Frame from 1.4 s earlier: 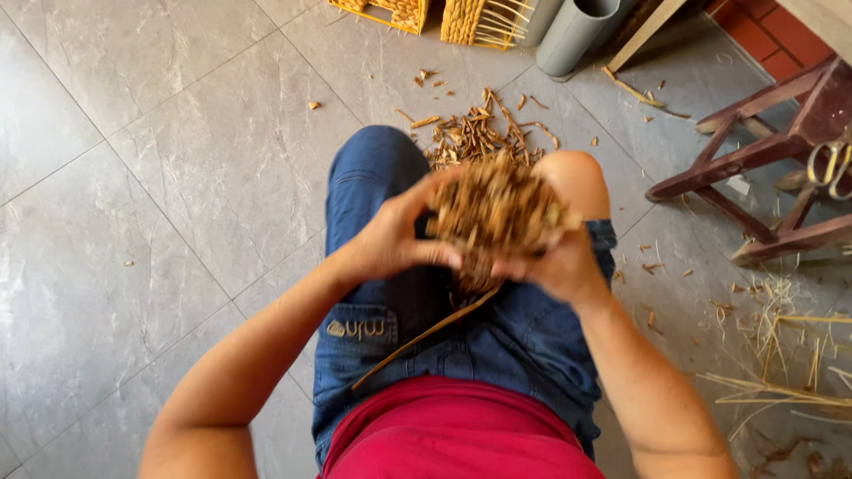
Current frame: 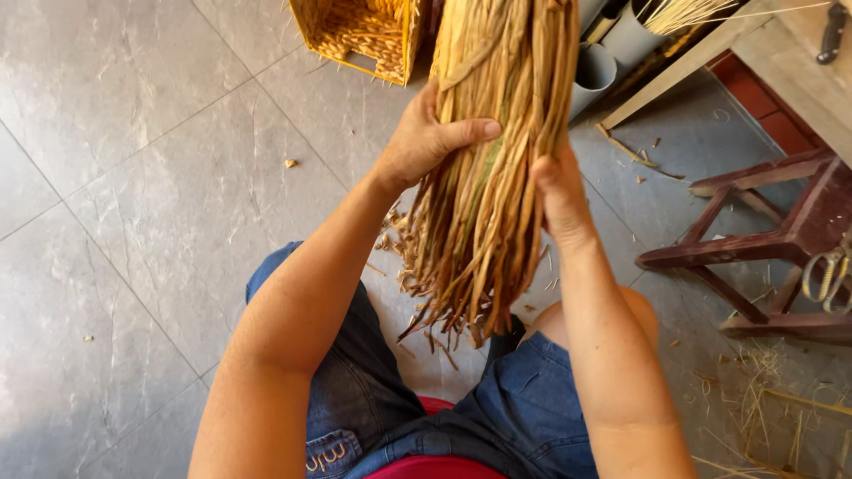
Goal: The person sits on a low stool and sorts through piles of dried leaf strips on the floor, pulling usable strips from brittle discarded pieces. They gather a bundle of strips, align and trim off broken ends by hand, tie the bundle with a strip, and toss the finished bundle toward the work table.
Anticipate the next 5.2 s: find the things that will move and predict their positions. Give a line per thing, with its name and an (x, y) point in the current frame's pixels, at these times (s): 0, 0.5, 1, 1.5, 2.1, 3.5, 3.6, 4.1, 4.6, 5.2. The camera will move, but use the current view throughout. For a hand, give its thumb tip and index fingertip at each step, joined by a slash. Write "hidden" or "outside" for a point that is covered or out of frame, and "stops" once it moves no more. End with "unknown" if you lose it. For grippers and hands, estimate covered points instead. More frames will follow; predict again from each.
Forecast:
bundle of dried leaf strips: (495, 120) (518, 68) (528, 50) (522, 64) (453, 144) (423, 122) (437, 128) (515, 90) (594, 115) outside
left hand: (490, 127)/(478, 73) (461, 94)/(468, 37) (496, 137)/(481, 125) (414, 107)/(403, 83) (397, 75)/(397, 71) (396, 134)/(409, 116) (412, 139)/(424, 115) (469, 242)/(485, 183) (581, 197)/(569, 116) (747, 340)/(777, 207)
right hand: (532, 171)/(526, 110) (511, 179)/(522, 135) (519, 170)/(547, 128) (523, 166)/(545, 121) (473, 202)/(486, 129) (484, 277)/(481, 160) (478, 286)/(488, 166) (500, 255)/(532, 193) (519, 284)/(648, 190) (650, 254)/(697, 238)

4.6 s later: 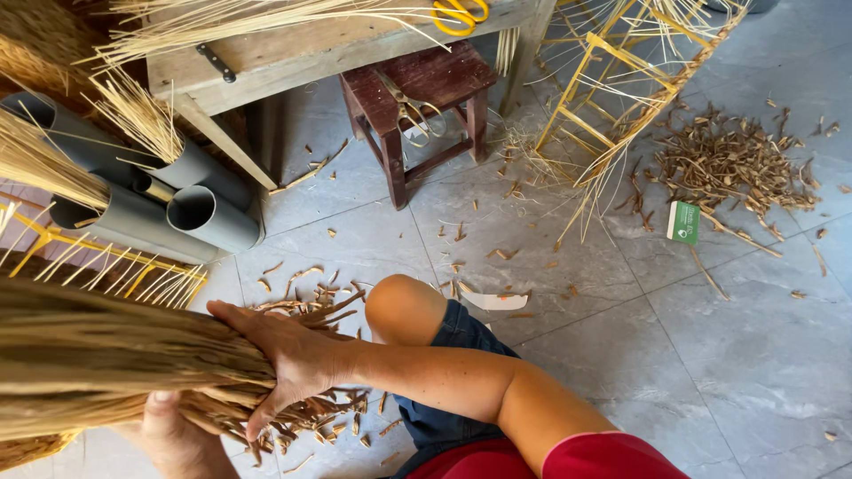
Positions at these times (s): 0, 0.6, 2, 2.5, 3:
bundle of dried leaf strips: (100, 359) (212, 94) outside hidden hidden
left hand: (174, 388)/(119, 351) (358, 285)/(258, 227) (425, 265)/(421, 250) (418, 267)/(412, 259) (402, 285)/(392, 272)
right hand: (258, 440)/(219, 302) (310, 283)/(316, 236) outside unknown

